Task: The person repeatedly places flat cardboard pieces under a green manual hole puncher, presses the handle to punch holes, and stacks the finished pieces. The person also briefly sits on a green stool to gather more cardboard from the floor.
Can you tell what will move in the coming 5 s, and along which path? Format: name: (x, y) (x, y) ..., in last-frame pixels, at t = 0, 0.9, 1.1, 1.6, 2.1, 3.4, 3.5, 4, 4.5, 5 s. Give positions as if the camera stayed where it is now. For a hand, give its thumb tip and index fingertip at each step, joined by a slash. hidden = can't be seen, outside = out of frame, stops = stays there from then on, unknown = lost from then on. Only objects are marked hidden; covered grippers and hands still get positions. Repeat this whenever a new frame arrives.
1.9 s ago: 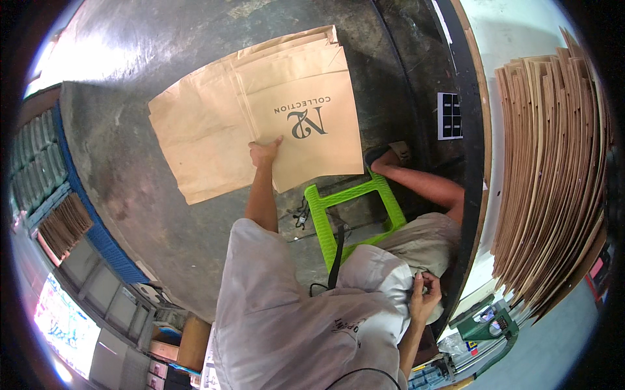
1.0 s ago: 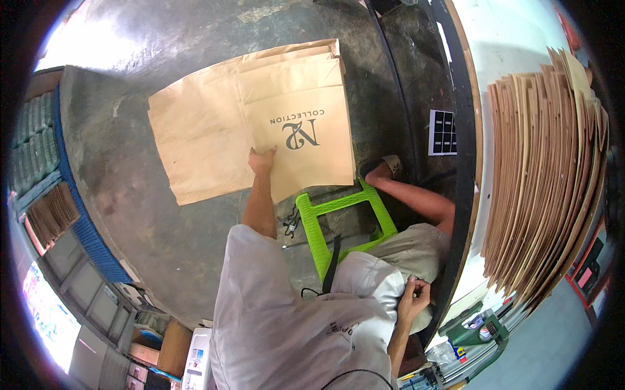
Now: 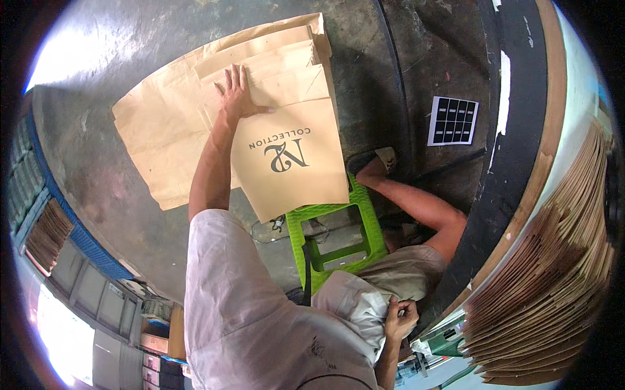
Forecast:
bundle of brown paper bags: (279, 141) (281, 143) (281, 143) (275, 145) (293, 299) outside outside outside (531, 374) (522, 324)
left hand: (270, 112)/(240, 66) (262, 107)/(243, 71) (260, 103)/(246, 72) (252, 120)/(239, 92) (252, 270)/(249, 254) unknown
right hand: (393, 298)/(396, 309) (393, 298)/(396, 310) (392, 298)/(395, 310) (393, 294)/(396, 305) (380, 297)/(393, 288) outside outside outside (509, 373)/(517, 365) (510, 324)/(514, 318)

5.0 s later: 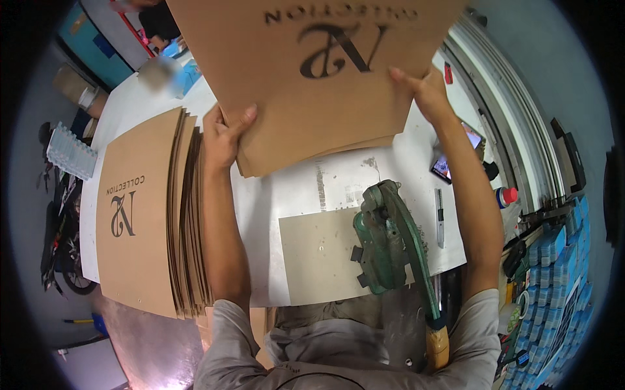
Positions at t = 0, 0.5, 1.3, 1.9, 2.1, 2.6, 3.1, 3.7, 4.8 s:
bundle of brown paper bags: (317, 78) (309, 115) (304, 179) stops
brown paper bag with logo: hidden hidden (303, 115) (306, 126) (303, 142) (310, 154) (316, 172) (318, 178) (313, 157)
left hand: (252, 108)/(247, 97) (258, 120)/(265, 123) (251, 141)/(222, 135) (320, 165)/(327, 152) (327, 183)/(330, 174) (334, 193)/(350, 181) (343, 207)/(362, 196) (367, 223)/(361, 215) (348, 219)/(356, 203)
right hand: (389, 68)/(395, 53) (369, 114)/(379, 95) (408, 244)/(408, 234) (410, 231)/(418, 217) (400, 226)/(403, 217) (393, 212)/(384, 204) (402, 198)/(390, 193) (407, 217)/(402, 213) (424, 223)/(424, 220)

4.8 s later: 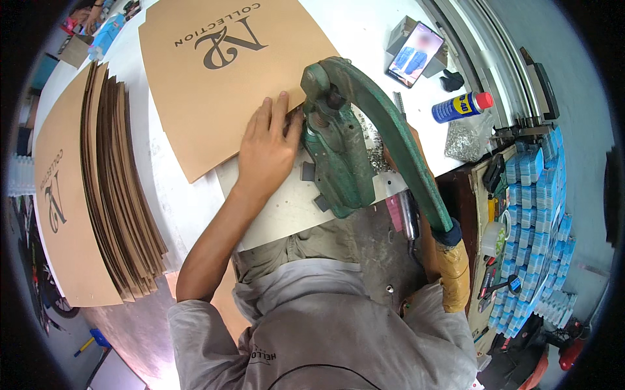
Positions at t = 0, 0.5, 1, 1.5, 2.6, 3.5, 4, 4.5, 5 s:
brown paper bag with logo: (239, 73) (234, 74) (286, 64) (276, 77) (212, 79) (247, 87) (251, 95) stops
left hand: (290, 135)/(297, 115) (220, 147)/(242, 115) (293, 129)/(301, 113) (309, 141)/(303, 127) (268, 99)/(267, 106) (295, 128)/(301, 114) (315, 141)/(308, 130) (314, 135)/(308, 127) (301, 142)/(305, 131)
right hand: (382, 133)/(382, 130) (331, 135)/(334, 110) (344, 107)/(338, 103) (429, 121)/(422, 90) (360, 114)/(356, 107) (342, 116)/(336, 108) (343, 123)/(338, 114) (508, 183)/(494, 128) (440, 128)/(426, 104)

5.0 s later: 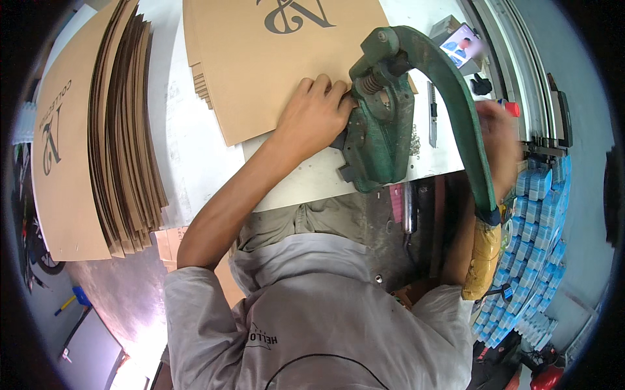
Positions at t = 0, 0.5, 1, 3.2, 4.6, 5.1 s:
brown paper bag with logo: (293, 51) (288, 47) (312, 32) (52, 133) (66, 135) (66, 135)
brown paper bag with logo: hidden hidden hidden (280, 11) (279, 7) (294, 41)
left hand: (338, 110)/(344, 100) (278, 116)/(296, 91) (298, 92)/(324, 70) (48, 250)/(47, 229) (289, 25)/(296, 15) (341, 91)/(342, 80)
right hand: (480, 127)/(469, 103) (387, 105)/(387, 95) (376, 110)/(373, 100) (405, 122)/(408, 115) (392, 91)/(382, 85) (396, 81)/(379, 80)

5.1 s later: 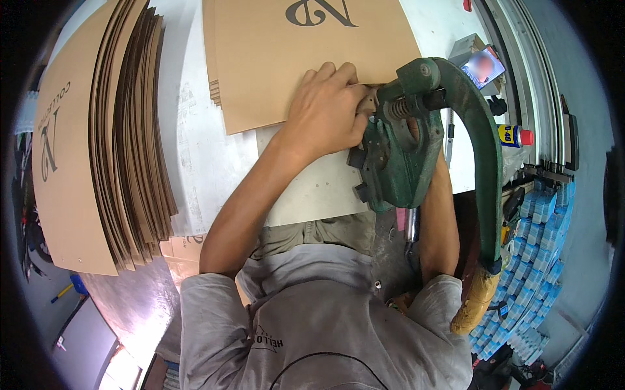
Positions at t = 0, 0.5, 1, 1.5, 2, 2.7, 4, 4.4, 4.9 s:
brown paper bag with logo: (312, 47) (316, 58) (312, 62) (302, 49) (317, 40) (358, 55) (186, 9) (277, 34) (291, 24)
green lever hole punch press: (420, 136) (420, 136) (434, 159) (422, 136) stops
left hand: (362, 107)/(363, 95) (373, 122)/(367, 110) (367, 123)/(365, 107) (312, 122)/(326, 95) (312, 98)/(341, 83) (376, 123)/(376, 107) outside/(216, 6) (317, 97)/(309, 98) (286, 49)/(293, 26)
right hand: (416, 98)/(398, 94) (425, 128)/(427, 121) (495, 312)/(547, 201) (427, 136)/(429, 131) (385, 122)/(383, 103) (418, 120)/(414, 119) (405, 132)/(411, 120) (387, 122)/(383, 109) (399, 125)/(401, 119)

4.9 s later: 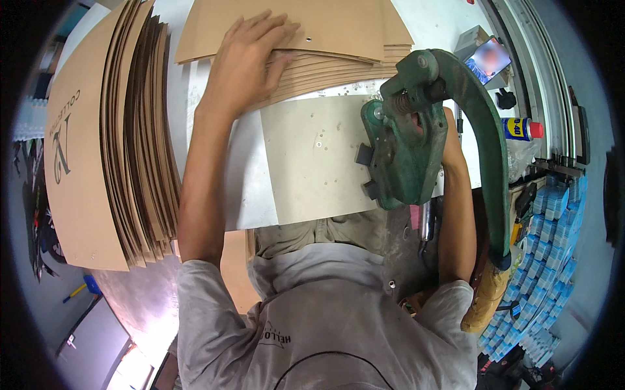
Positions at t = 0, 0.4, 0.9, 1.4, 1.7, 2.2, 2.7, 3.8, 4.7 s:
brown paper bag with logo: (293, 24) (301, 36) (318, 56) (316, 67) (325, 63) (306, 46) (316, 45) (350, 61) (109, 42)
green lever hole punch press: (425, 132) (425, 132) (425, 132) (421, 131) (432, 149) (421, 127) (421, 127) (421, 130) (405, 125)
left hand: (288, 50)/(292, 26) (322, 59)/(322, 54) (365, 106)/(371, 99) (370, 121)/(366, 111) (375, 123)/(371, 112) (352, 102)/(362, 84) (305, 102)/(336, 78) (379, 121)/(373, 107) (70, 155)/(66, 140)
right hand: (405, 120)/(407, 114) (408, 103)/(403, 89) (417, 108)/(415, 92) (454, 227)/(464, 185) (526, 336)/(554, 234) (429, 124)/(429, 121) (402, 118)/(403, 104) (472, 250)/(504, 183) (421, 129)/(421, 127)

